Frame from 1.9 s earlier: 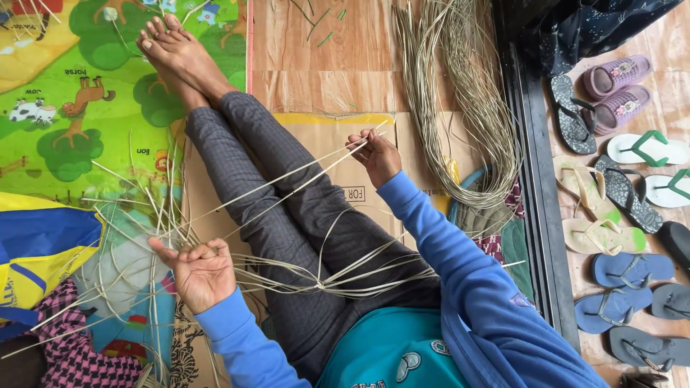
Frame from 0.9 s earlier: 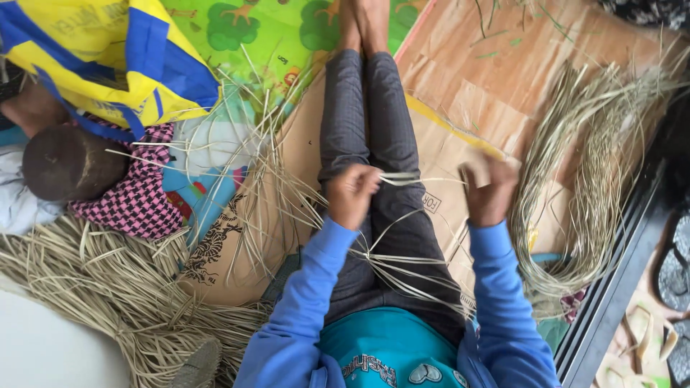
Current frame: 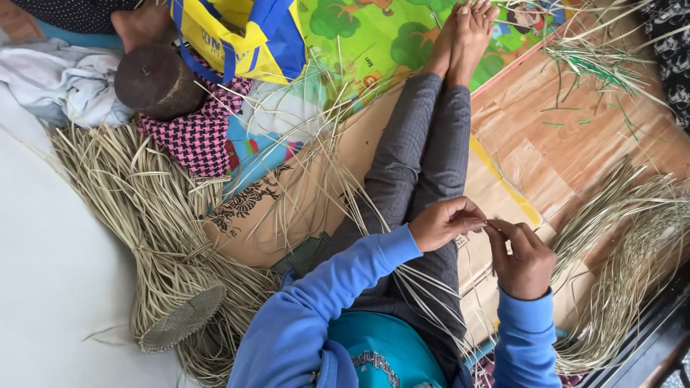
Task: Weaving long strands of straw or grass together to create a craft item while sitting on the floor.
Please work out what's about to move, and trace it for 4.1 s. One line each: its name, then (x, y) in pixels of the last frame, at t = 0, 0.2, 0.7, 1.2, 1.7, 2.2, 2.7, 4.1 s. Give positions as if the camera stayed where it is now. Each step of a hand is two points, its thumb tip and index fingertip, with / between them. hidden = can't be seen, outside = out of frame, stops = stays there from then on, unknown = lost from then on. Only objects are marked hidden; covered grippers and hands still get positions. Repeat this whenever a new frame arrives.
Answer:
long thin straw strand: (483, 223) (481, 219) (486, 219) (460, 194) (448, 170) (471, 158) (470, 185) (496, 194)
flat bamboo scraper stick: (507, 250) (507, 250) (507, 250) (507, 250) (509, 243) (553, 230) (546, 239) (551, 244)
left hand: (480, 222)/(483, 216) (475, 221)/(479, 217) (463, 227)/(465, 226) (380, 165)/(387, 164) (436, 176)/(436, 169) (489, 221)/(490, 216) (497, 248)/(495, 244) (508, 241)/(509, 241)
right hand: (490, 224)/(492, 223) (488, 220)/(489, 222) (516, 208)/(514, 210) (540, 231)/(536, 234) (502, 242)/(511, 245) (539, 227)/(528, 230) (523, 229)/(507, 245) (526, 234)/(494, 247)

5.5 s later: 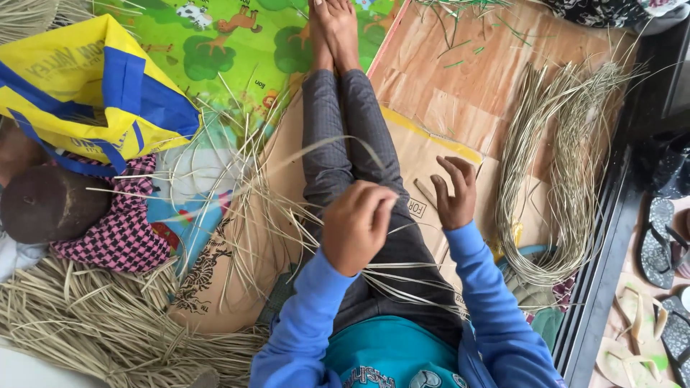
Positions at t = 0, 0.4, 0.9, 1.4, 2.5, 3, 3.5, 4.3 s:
knotted straw weaving with radiating strands: (364, 271) (364, 271) (364, 271) (364, 271) (374, 252) (383, 243) (379, 242) (380, 248)
long thin straw strand: (347, 138) (339, 171) (378, 214) (292, 220) hidden hidden hidden hidden
left hand: (391, 198)/(394, 196) (393, 209)/(390, 208) (371, 210)/(368, 210) (269, 228)/(264, 217) (375, 257)/(372, 254) (383, 252)/(384, 249) (376, 243)/(374, 240) (377, 258)/(378, 257)
right hand: (432, 174)/(439, 155) (396, 209)/(398, 203) (382, 211)/(385, 208) (404, 181)/(408, 182) (392, 267)/(391, 265) (392, 244)/(391, 242) (386, 250)/(389, 248) (387, 250)/(388, 248)

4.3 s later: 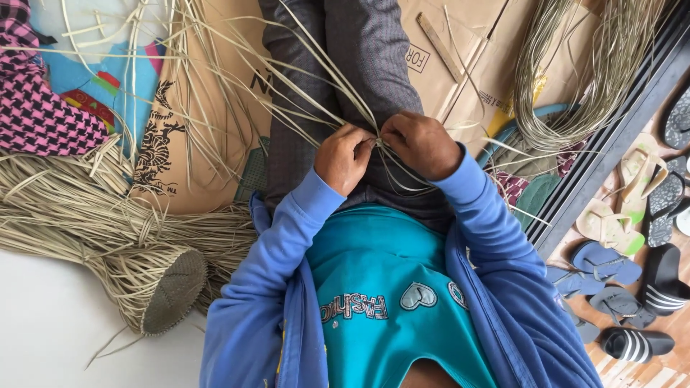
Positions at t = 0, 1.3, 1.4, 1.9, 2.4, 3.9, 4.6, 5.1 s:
left hand: (371, 144)/(373, 143) (363, 153)/(365, 151) (363, 153)/(366, 152) (365, 153)/(368, 152) (370, 153)/(372, 151) (371, 139)/(375, 137) (370, 139)/(379, 129) (369, 140)/(372, 134)
right hand: (386, 137)/(388, 134) (368, 131)/(373, 128) (367, 130)/(371, 128) (386, 165)/(386, 167) (379, 170)/(386, 174) (383, 142)/(382, 142) (383, 154)/(378, 155) (380, 135)/(383, 129)

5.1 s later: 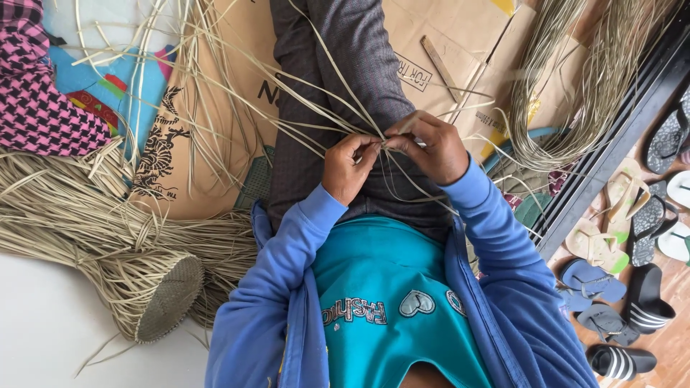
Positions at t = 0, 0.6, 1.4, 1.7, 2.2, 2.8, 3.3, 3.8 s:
right hand: (387, 141)/(390, 135) (382, 178)/(388, 170) (391, 157)/(398, 154) (391, 158)/(396, 156) (384, 139)/(386, 140) (377, 140)/(385, 138) (382, 145)/(375, 142) (383, 132)/(394, 129)

